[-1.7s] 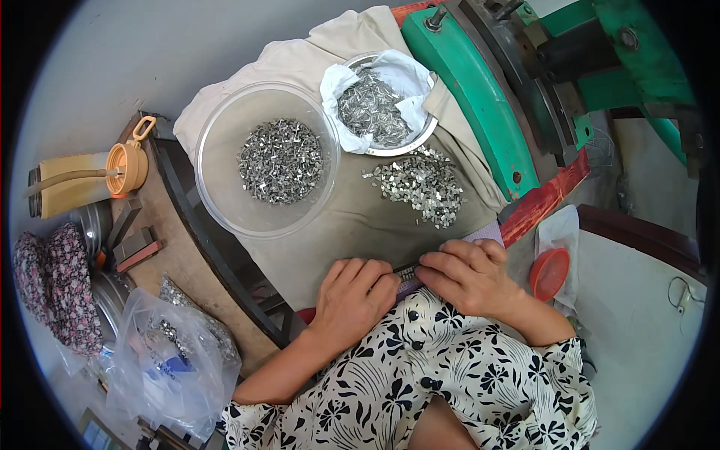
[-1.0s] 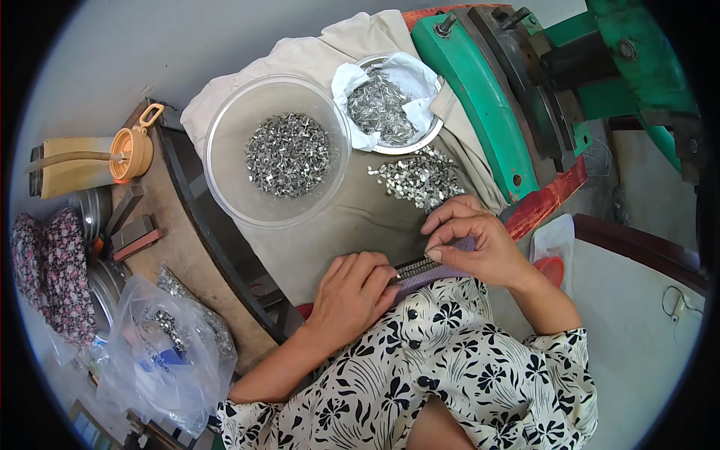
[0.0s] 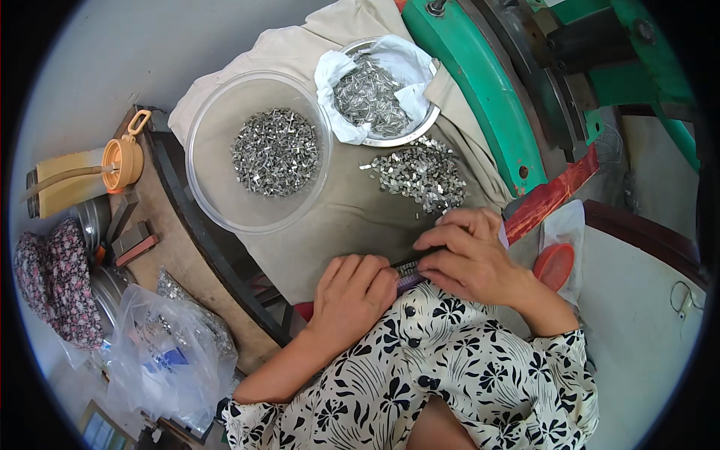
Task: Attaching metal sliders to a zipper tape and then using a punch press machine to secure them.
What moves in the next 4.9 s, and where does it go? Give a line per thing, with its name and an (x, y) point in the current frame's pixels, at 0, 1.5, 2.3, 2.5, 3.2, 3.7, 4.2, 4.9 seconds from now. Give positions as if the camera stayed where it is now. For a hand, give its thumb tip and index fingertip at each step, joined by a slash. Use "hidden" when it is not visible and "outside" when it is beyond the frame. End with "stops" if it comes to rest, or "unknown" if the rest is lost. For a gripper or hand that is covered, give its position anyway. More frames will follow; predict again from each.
left hand: (391, 282)/(387, 278) (371, 293)/(374, 272) stops
right hand: (431, 272)/(429, 267) (441, 270)/(442, 257) (449, 272)/(452, 264) (449, 272)/(444, 266) (446, 235)/(441, 232) (449, 244)/(448, 237) (446, 269)/(446, 259) (447, 267)/(447, 248)

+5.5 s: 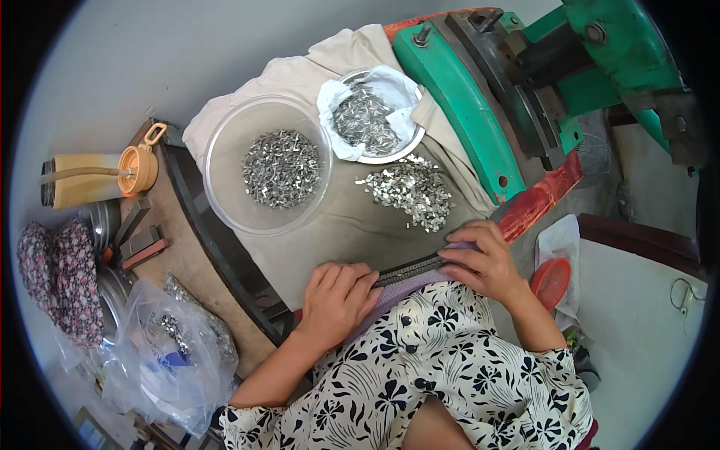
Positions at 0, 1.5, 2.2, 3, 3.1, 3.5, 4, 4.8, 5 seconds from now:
small bunch of thin metal pins: hidden (363, 142) (370, 123) (383, 109) (384, 108) (401, 116) (391, 113) (380, 115) (391, 176)
left hand: (373, 293)/(371, 276) (401, 282)/(403, 265) (354, 204)/(356, 184) (379, 120)/(373, 109) (376, 120)/(371, 110) (391, 126)/(384, 117) (377, 121)/(382, 119) (370, 145)/(363, 139) (364, 210)/(365, 197)
right hand: (443, 275)/(443, 256) (375, 149)/(368, 140) (374, 128)/(374, 126) (387, 105)/(376, 113) (387, 106)/(373, 114) (405, 112)/(386, 116) (393, 110)/(382, 115) (383, 109)/(377, 113) (400, 178)/(396, 173)

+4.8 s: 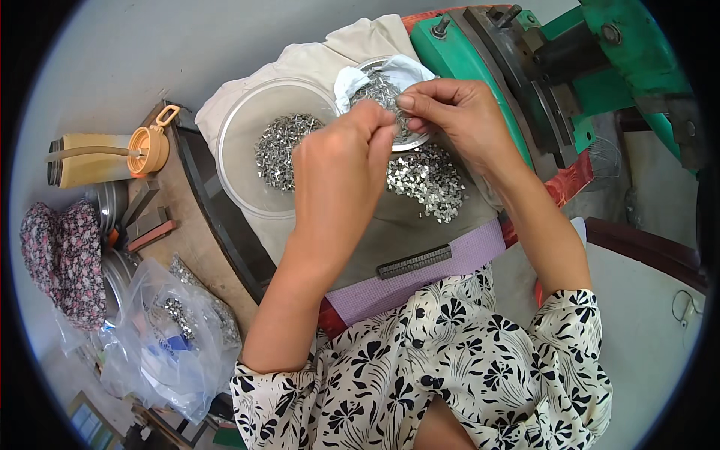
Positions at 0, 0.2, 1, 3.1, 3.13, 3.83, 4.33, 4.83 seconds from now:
dark slotted metal jig bar: (414, 262) (414, 262) (401, 264) (393, 262) stops
small bunch of thin metal pins: (397, 103) (406, 164) (398, 243) (384, 256) (384, 257) (383, 257) (390, 255) (399, 257)
left hand: (386, 131)/(379, 125) (378, 196)/(379, 182) (377, 280)/(373, 263) (368, 258)/(368, 259) (367, 258)/(368, 259) (378, 276)/(376, 257) stops
right hand: (400, 97)/(394, 101) (415, 166)/(411, 161) (407, 249)/(405, 241) (394, 262)/(395, 253) (394, 262)/(395, 253) (391, 263)/(393, 250) (400, 262)/(402, 249) (408, 262)/(412, 249)

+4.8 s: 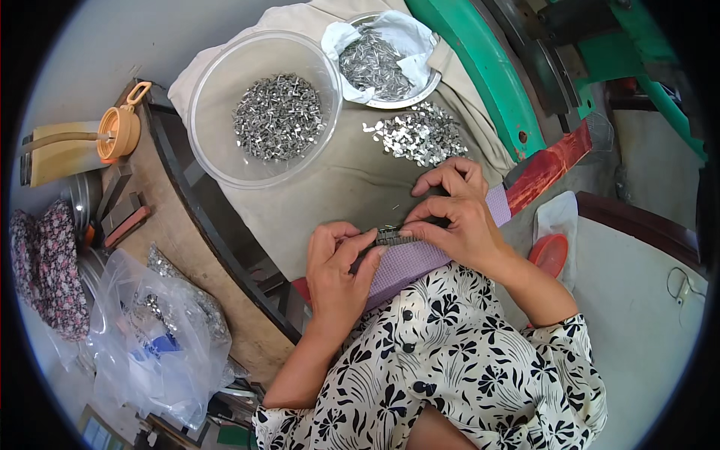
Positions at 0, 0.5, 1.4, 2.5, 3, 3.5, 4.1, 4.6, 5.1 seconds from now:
small bunch of thin metal pins: (398, 229) (401, 230) (404, 228) (415, 226) (421, 222) (376, 236) (438, 220) (428, 225) (435, 230)
right hand: (408, 235)/(412, 220) (412, 237)/(412, 225) (414, 235)/(413, 223) (422, 233)/(427, 221) (433, 231)/(429, 215) (390, 238)/(391, 226) (444, 227)/(446, 218) (435, 230)/(440, 220) (445, 236)/(446, 224)

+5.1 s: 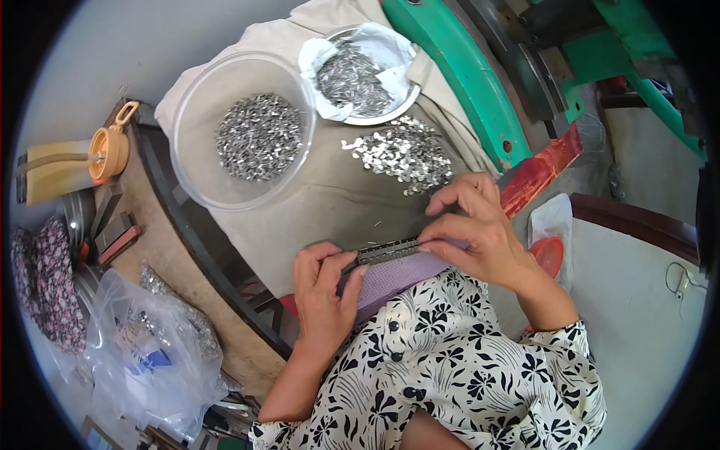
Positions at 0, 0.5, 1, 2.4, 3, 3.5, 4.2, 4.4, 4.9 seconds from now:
flat gray metal strip: (506, 178) (506, 178) (506, 178) (506, 178) (506, 179) (513, 190) (522, 206) (534, 219) (452, 182)
right hand: (429, 250)/(430, 239) (406, 259)/(400, 251) (405, 253)/(406, 244) (433, 237)/(435, 229) (497, 203)/(506, 172) (514, 204)/(518, 184) (516, 223)/(523, 208) (526, 233)/(537, 217) (461, 200)/(469, 182)

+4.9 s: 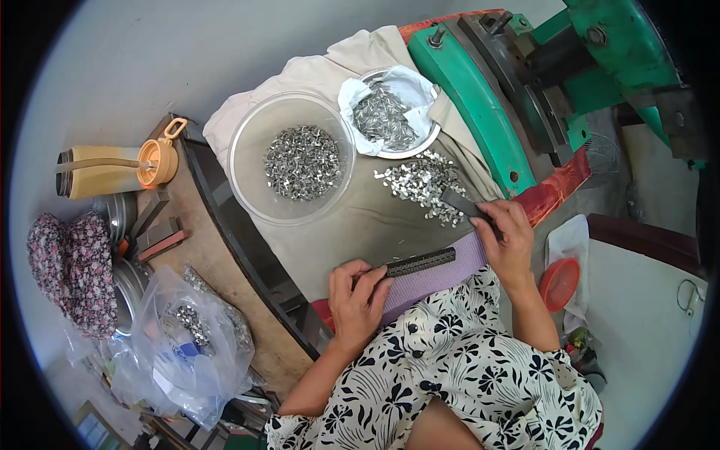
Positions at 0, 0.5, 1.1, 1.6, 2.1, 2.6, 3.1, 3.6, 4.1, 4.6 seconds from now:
dark slotted metal jig bar: (417, 263) (419, 263) (415, 264) (414, 264) (414, 265) (403, 262) (401, 264) (415, 281) (441, 253) (557, 151)
flat gray metal strip: (467, 207) (485, 207) (485, 221) (482, 223) (469, 230) (420, 263) (418, 264) (422, 270) (461, 248) (574, 159)
left hand: (386, 283)/(379, 271) (388, 284)/(382, 269) (383, 285)/(378, 271) (378, 286)/(373, 273) (376, 286)/(372, 273) (376, 278)/(367, 278) (383, 282)/(372, 287) (385, 297)/(382, 279) (402, 266)/(410, 243) (538, 127)/(545, 120)
right hand: (475, 222)/(483, 206) (491, 225)/(498, 211) (486, 236)/(494, 219) (485, 238)/(492, 221) (473, 245)/(480, 226) (433, 276)/(429, 257) (434, 281)/(429, 258) (450, 276)/(451, 259) (472, 256)/(478, 240) (567, 191)/(580, 180)

